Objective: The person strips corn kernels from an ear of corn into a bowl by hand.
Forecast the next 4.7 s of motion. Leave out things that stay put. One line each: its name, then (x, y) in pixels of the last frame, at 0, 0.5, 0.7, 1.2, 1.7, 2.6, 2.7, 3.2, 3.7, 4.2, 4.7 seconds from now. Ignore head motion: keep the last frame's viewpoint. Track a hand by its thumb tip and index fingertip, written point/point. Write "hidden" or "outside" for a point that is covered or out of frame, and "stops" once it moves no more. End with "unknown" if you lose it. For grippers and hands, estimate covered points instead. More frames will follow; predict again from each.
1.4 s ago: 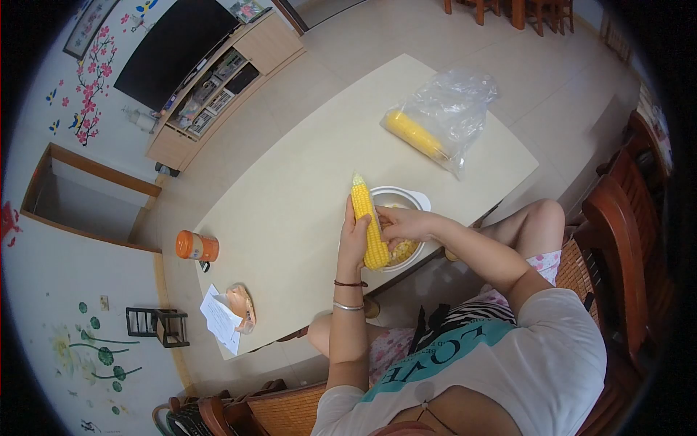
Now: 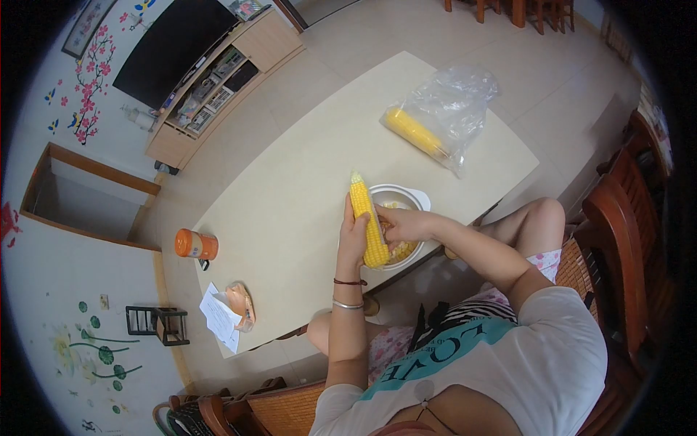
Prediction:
left hand: (364, 215)/(356, 191) (363, 214)/(355, 191) (360, 214)/(356, 192) (355, 211)/(342, 191) (365, 208)/(337, 190) (364, 209)/(340, 188) stops
right hand: (380, 242)/(364, 209) (381, 246)/(367, 210) (376, 241)/(363, 211) (379, 238)/(366, 225) (383, 242)/(371, 210) (385, 242)/(365, 215) (385, 240)/(364, 211) (384, 245)/(362, 212) (383, 245)/(362, 209) (384, 241)/(360, 205) (387, 243)/(361, 203)

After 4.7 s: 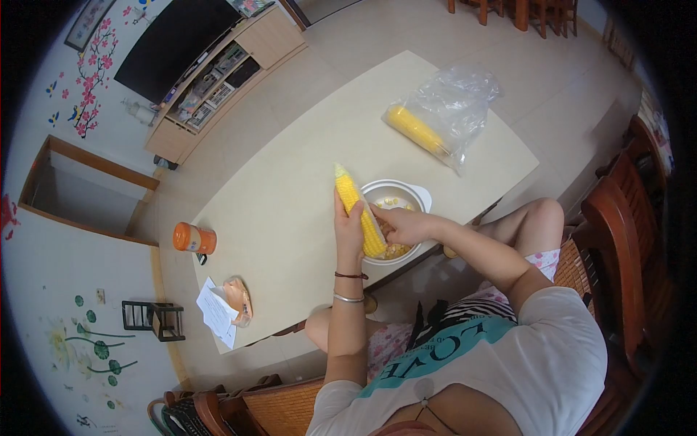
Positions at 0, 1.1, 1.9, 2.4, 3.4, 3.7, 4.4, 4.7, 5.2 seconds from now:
partly stripped ear of corn: (359, 211) (355, 211) (358, 221) (368, 234) stops
left hand: (357, 201)/(345, 183) (352, 202)/(342, 184) (358, 219)/(350, 190) (369, 235)/(366, 199) (373, 244)/(366, 204) stops
right hand: (388, 238)/(363, 198) (385, 245)/(367, 200) (379, 228)/(361, 213) (380, 197)/(369, 202) (385, 206)/(370, 202) stops

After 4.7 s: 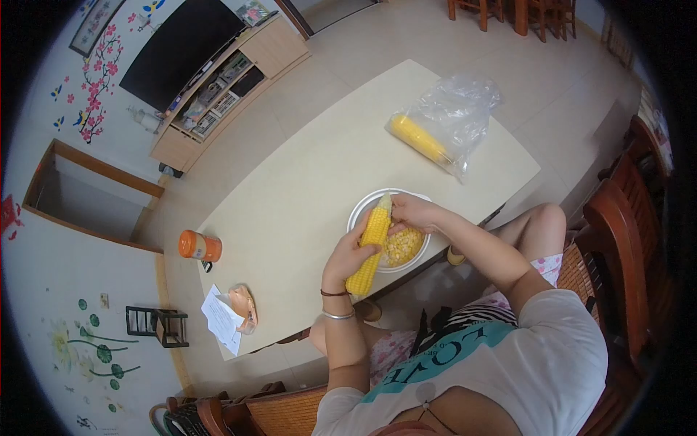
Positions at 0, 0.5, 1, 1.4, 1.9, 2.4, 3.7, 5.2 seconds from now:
partly stripped ear of corn: (370, 245) (372, 245) (371, 244) (371, 242) (379, 237) (381, 234) (364, 241) (370, 243)
left hand: (376, 249)/(372, 211) (378, 251)/(373, 211) (376, 246)/(372, 209) (375, 245)/(370, 209) (359, 236)/(390, 219) (356, 237)/(385, 219) (368, 241)/(360, 204) (325, 265)/(304, 246)
right hand: (385, 216)/(374, 213) (387, 218)/(373, 215) (385, 217)/(374, 212) (384, 220)/(371, 210) (374, 212)/(364, 227) (370, 219)/(361, 228) (384, 210)/(368, 209) (377, 208)/(371, 214)

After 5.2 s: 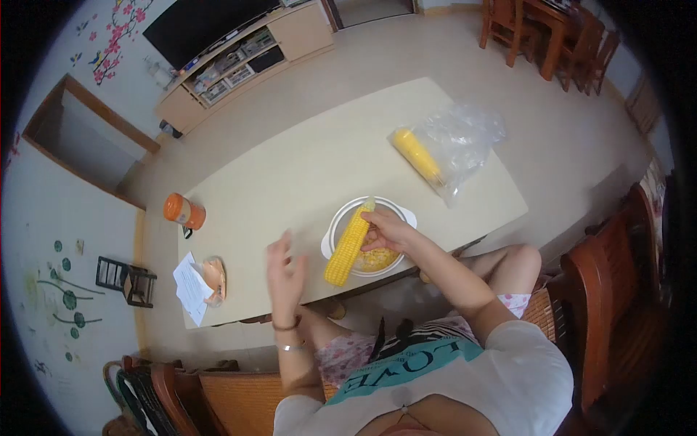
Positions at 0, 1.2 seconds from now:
left hand: (303, 256)/(287, 234) (320, 357)/(310, 361)

